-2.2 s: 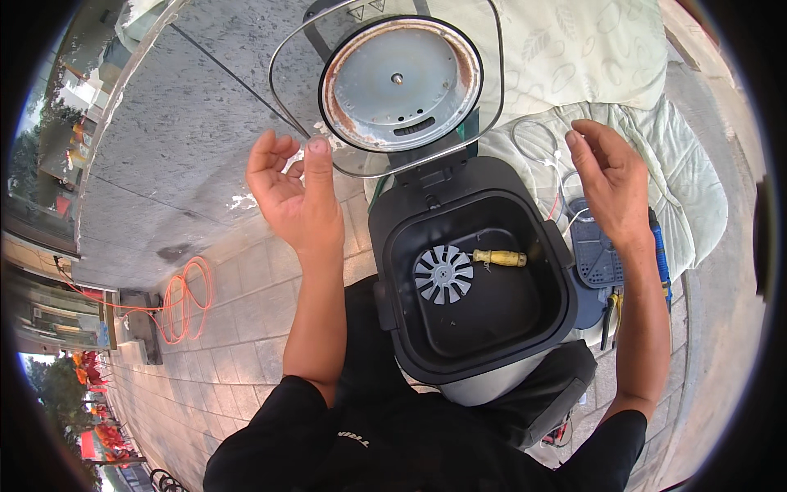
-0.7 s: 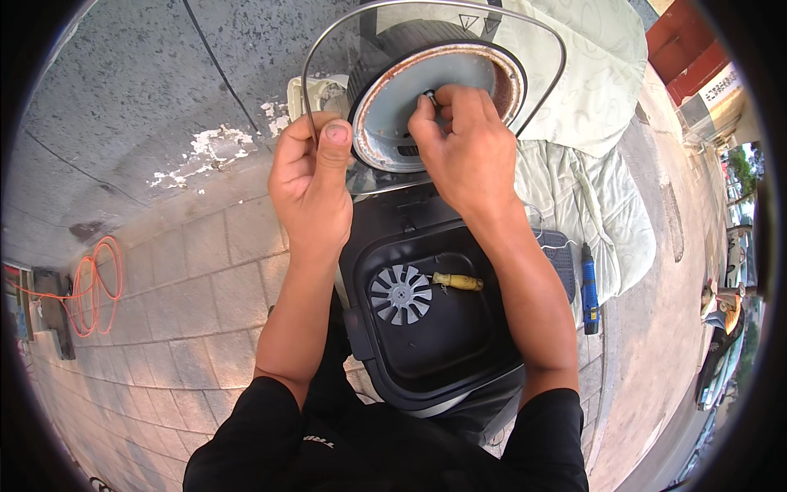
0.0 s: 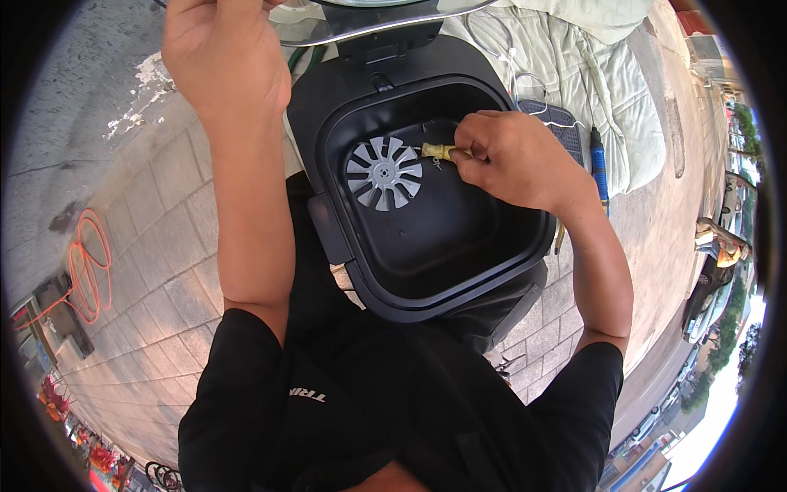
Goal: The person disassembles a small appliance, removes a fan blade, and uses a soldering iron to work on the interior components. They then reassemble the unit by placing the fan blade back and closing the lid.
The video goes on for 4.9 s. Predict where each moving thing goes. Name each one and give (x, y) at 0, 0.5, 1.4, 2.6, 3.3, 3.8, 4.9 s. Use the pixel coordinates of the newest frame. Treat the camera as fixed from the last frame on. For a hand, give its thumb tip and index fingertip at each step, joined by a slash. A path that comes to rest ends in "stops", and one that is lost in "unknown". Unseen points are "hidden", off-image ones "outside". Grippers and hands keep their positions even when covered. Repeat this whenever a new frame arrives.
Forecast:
glass air fryer lid with round metal housing: (363, 5) (385, 5) outside outside outside outside outside
right hand: (466, 156)/(474, 147) (458, 179)/(461, 175) outside outside unknown

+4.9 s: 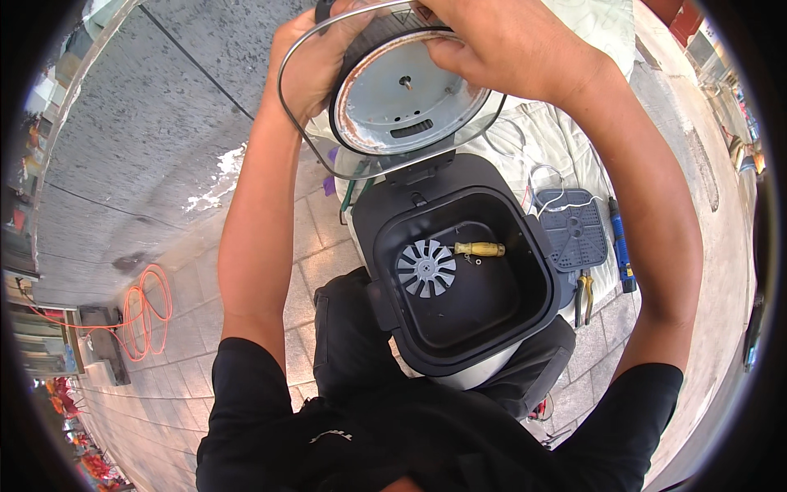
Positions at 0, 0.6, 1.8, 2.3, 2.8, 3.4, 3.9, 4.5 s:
left hand: (369, 10)/(380, 6) (352, 33)/(343, 13) (325, 128)/(333, 131) (320, 135)/(326, 130) (317, 130)/(329, 132) (318, 129)/(330, 130) (318, 137)/(328, 133) (321, 137)/(334, 128)
right hand: (445, 39)/(448, 7) (464, 44)/(467, 14) (483, 83)/(482, 96) stops

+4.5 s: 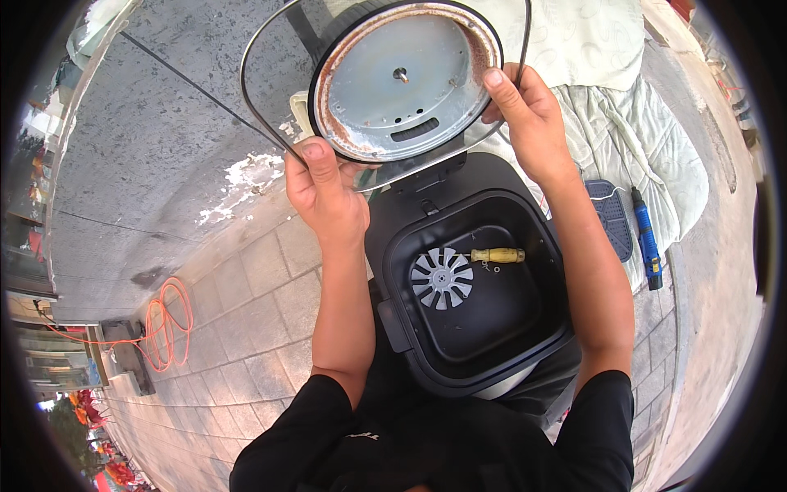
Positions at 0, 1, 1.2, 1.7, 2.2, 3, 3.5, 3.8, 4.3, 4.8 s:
glass air fryer lid with round metal housing: (403, 80) (404, 80) (405, 80) (405, 79) (404, 82) (396, 77) (383, 77) (365, 79) (399, 81) (417, 75)
blue electric screwdriver: (647, 235) (647, 235) (647, 235) (647, 235) (647, 235) (647, 235) (647, 237) (644, 228) (656, 254) (631, 346)
left hand: (308, 151)/(326, 138) (311, 151)/(328, 146) (311, 149)/(327, 142) (310, 148)/(327, 144) (305, 151)/(327, 140) (301, 143)/(327, 135) (300, 142)/(314, 131) (305, 145)/(303, 141) (368, 155)/(338, 132) (391, 162)/(367, 120)
right hand: (486, 74)/(486, 84) (489, 74)/(488, 82) (490, 74)/(489, 82) (490, 76)/(488, 82) (487, 75)/(487, 83) (545, 81)/(542, 66) (650, 242)/(660, 234) (638, 238)/(651, 234) (653, 250)/(653, 259) (640, 371)/(618, 329)

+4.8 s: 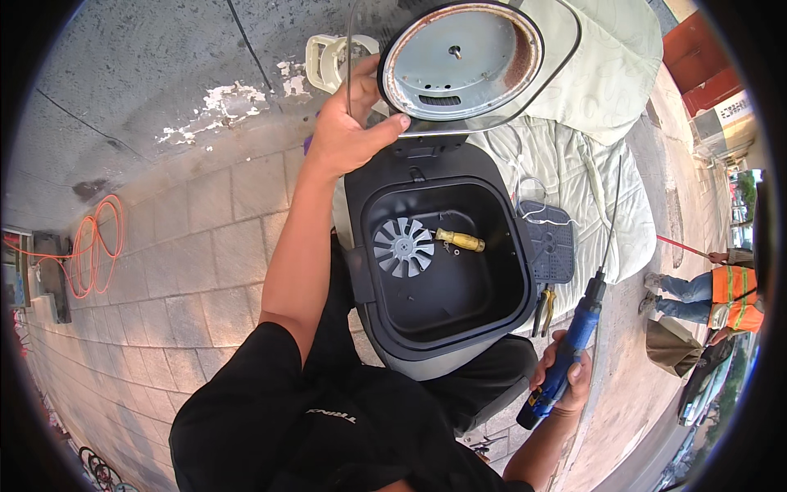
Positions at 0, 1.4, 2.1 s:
blue electric screwdriver: (572, 346) (476, 341) (480, 345)
left hand: (403, 122)/(395, 78) (410, 121)/(398, 111) (410, 121)/(399, 113)
right hand: (581, 367)/(559, 332) (469, 388)/(459, 336) (484, 393)/(458, 346)

